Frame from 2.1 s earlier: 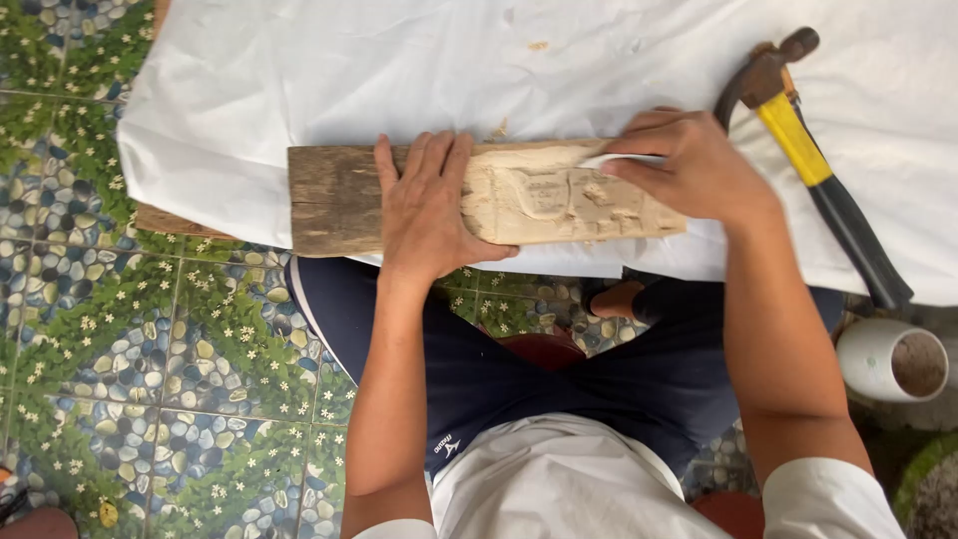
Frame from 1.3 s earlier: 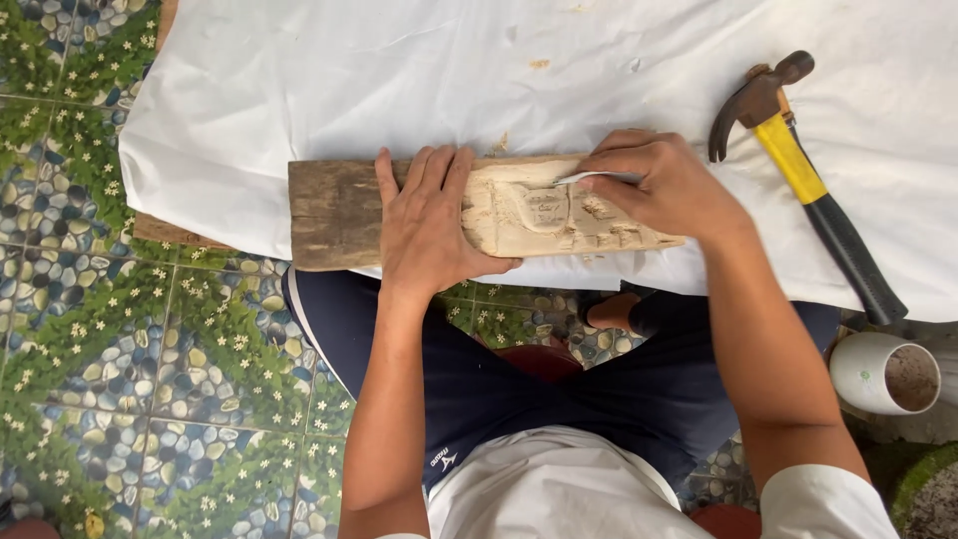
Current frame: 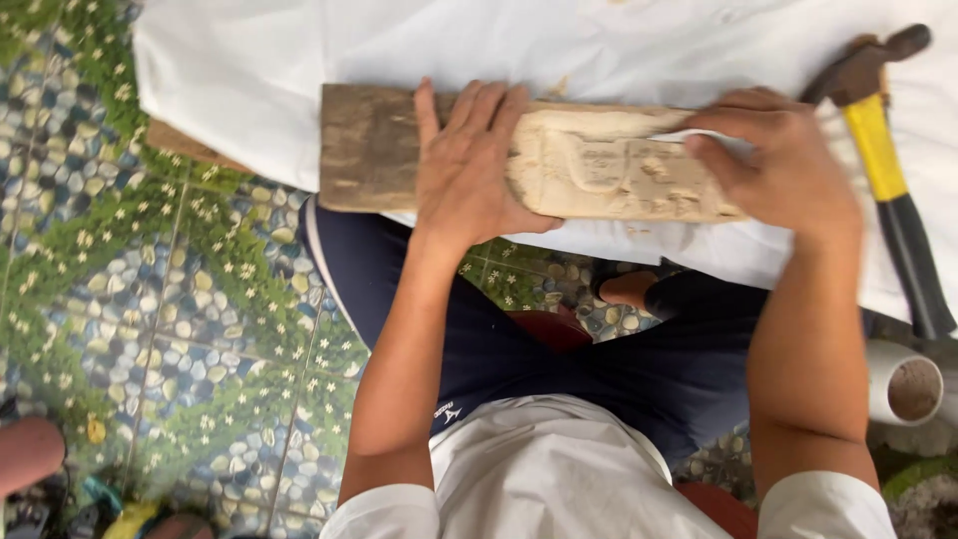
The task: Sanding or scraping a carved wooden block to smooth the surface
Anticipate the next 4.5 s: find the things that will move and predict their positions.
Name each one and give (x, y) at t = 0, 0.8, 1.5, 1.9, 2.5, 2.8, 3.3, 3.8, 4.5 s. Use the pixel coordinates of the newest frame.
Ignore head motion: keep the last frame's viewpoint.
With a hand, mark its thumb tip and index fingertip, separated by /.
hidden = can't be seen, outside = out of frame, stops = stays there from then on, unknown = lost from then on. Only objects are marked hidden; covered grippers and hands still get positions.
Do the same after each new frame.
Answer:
folded white sandpaper: (683, 136) (707, 142) (717, 145) (715, 156) (721, 162) (718, 159) (720, 141) (718, 161) (721, 170)
left hand: (566, 226)/(523, 89) (562, 225)/(522, 90) (565, 221)/(525, 86) (632, 232)/(586, 83) (627, 226)/(569, 88) (626, 224)/(566, 86) (639, 216)/(563, 89) (616, 221)/(578, 93) (614, 227)/(579, 97)
right hand: (686, 137)/(674, 127) (717, 143)/(721, 148) (726, 146)/(739, 172) (723, 157)/(732, 174) (729, 165)/(739, 186) (723, 167)/(734, 181) (727, 138)/(751, 177) (717, 171)/(726, 173) (722, 176)/(726, 174)

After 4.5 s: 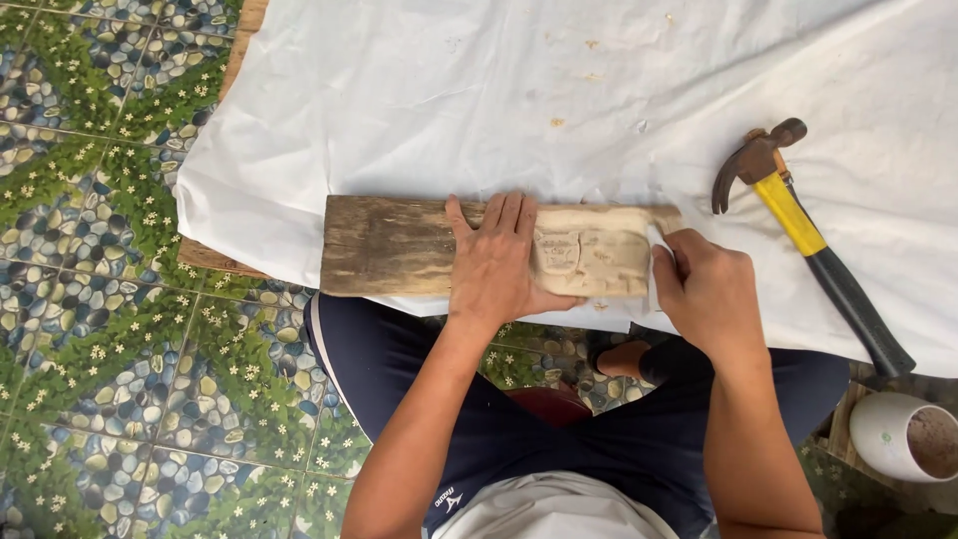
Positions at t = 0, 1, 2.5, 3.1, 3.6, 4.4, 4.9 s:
folded white sandpaper: (659, 249) (653, 232) (614, 232) (583, 229) (580, 224) (549, 226) (552, 222)
left hand: (575, 303)/(530, 202) (571, 298)/(527, 202) (586, 305)/(526, 196) (572, 306)/(530, 201) (575, 301)/(528, 198) (569, 301)/(527, 197) (549, 303)/(494, 189)
right hand: (660, 254)/(665, 252) (653, 241)/(659, 233) (632, 232)/(623, 225) (591, 232)/(586, 226) (591, 227)/(585, 221) (559, 231)/(551, 228) (561, 231)/(555, 216)

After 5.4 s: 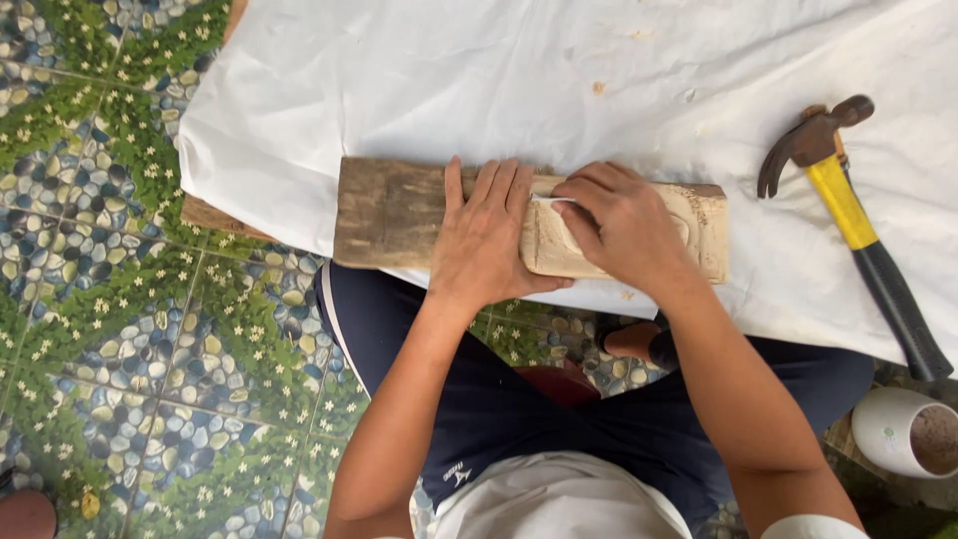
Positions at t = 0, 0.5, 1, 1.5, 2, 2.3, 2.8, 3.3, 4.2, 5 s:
folded white sandpaper: (558, 201) (550, 198) (555, 198) (549, 199) (578, 201) (573, 199) (549, 199) (562, 199) (559, 201) (567, 202)
right hand: (558, 208)/(558, 201) (559, 204)/(556, 198) (560, 202)/(557, 195) (558, 205)/(557, 198) (587, 209)/(581, 202) (582, 212)/(574, 205) (561, 203)/(554, 200) (570, 204)/(566, 201) (569, 204)/(564, 202) (578, 207)/(573, 199)

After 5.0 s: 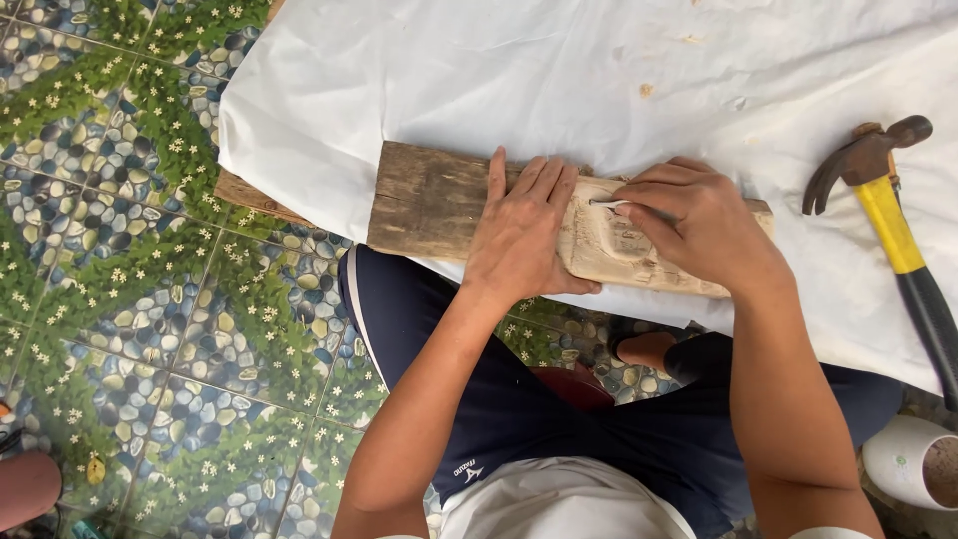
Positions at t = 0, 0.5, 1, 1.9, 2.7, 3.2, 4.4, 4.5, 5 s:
folded white sandpaper: (611, 204) (602, 205) (607, 207) (636, 209) (645, 212) (668, 242) (615, 254) (611, 244) (607, 230)
left hand: (589, 293)/(573, 174) (597, 296)/(569, 165) (602, 295)/(571, 166) (604, 296)/(569, 164) (604, 297)/(573, 166) (604, 298)/(570, 167) (610, 289)/(573, 165) stops
right hand: (623, 210)/(617, 201) (614, 210)/(600, 202) (625, 215)/(608, 204) (658, 205)/(637, 204) (658, 213)/(636, 208) (655, 247)/(648, 243) (604, 244)/(625, 268) (600, 233)/(618, 256) (602, 223)/(622, 253)

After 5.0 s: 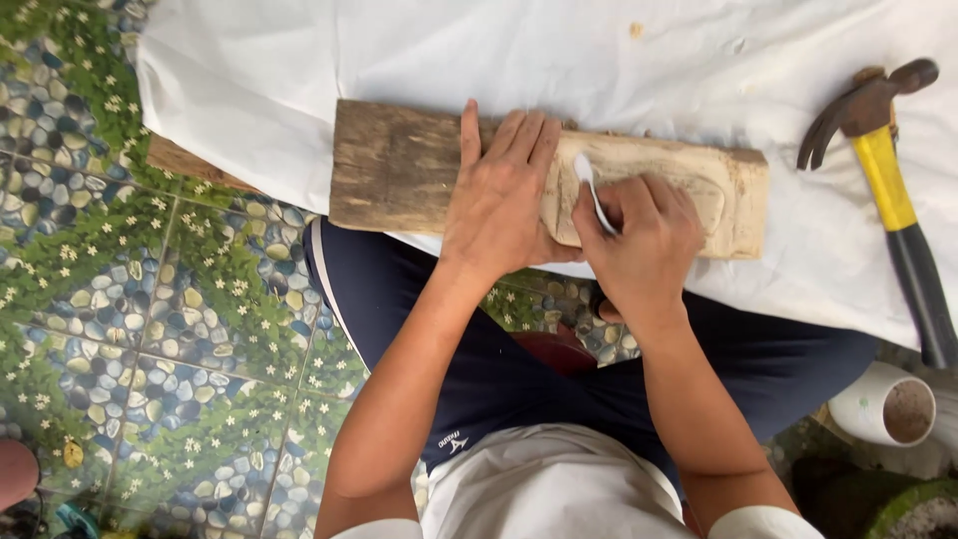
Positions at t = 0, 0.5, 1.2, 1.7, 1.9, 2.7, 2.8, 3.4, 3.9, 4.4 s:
right hand: (587, 184)/(609, 217) (596, 194)/(606, 215) (594, 202)/(608, 218) (597, 177)/(605, 195) (598, 197)/(610, 216) (603, 199)/(615, 219) (601, 198)/(612, 218) (596, 185)/(609, 205) (599, 206)/(609, 224) (598, 184)/(607, 205)

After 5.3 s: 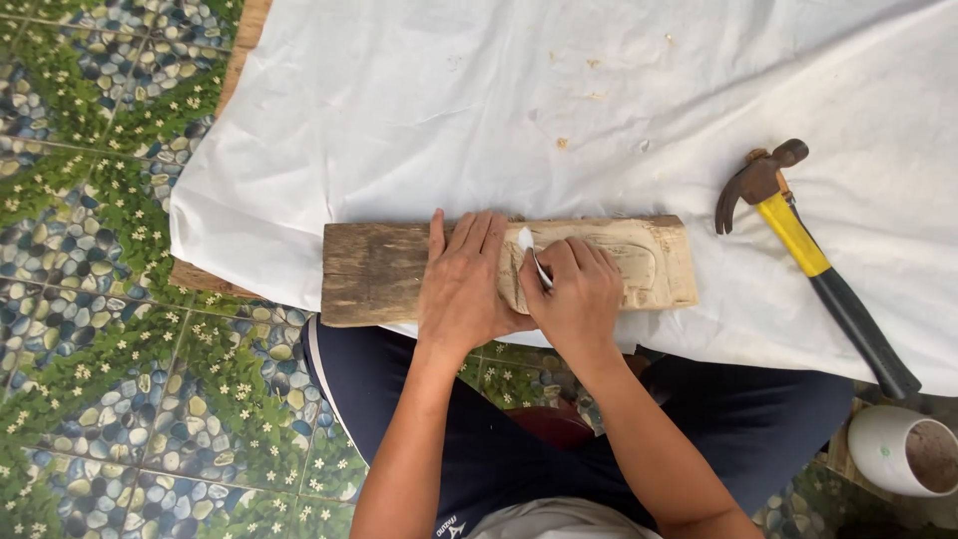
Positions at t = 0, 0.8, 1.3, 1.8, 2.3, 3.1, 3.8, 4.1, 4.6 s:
folded white sandpaper: (533, 256) (534, 255) (542, 271) (547, 286) (544, 275) (542, 279) (544, 283) (561, 292) (548, 287)
right hand: (533, 254)/(543, 268) (532, 255)/(544, 269) (540, 271)/(552, 287) (546, 286)/(561, 301) (535, 272)/(552, 282) (539, 279)/(550, 280) (545, 285)/(556, 287) (557, 291)/(569, 291) (545, 286)/(558, 289)

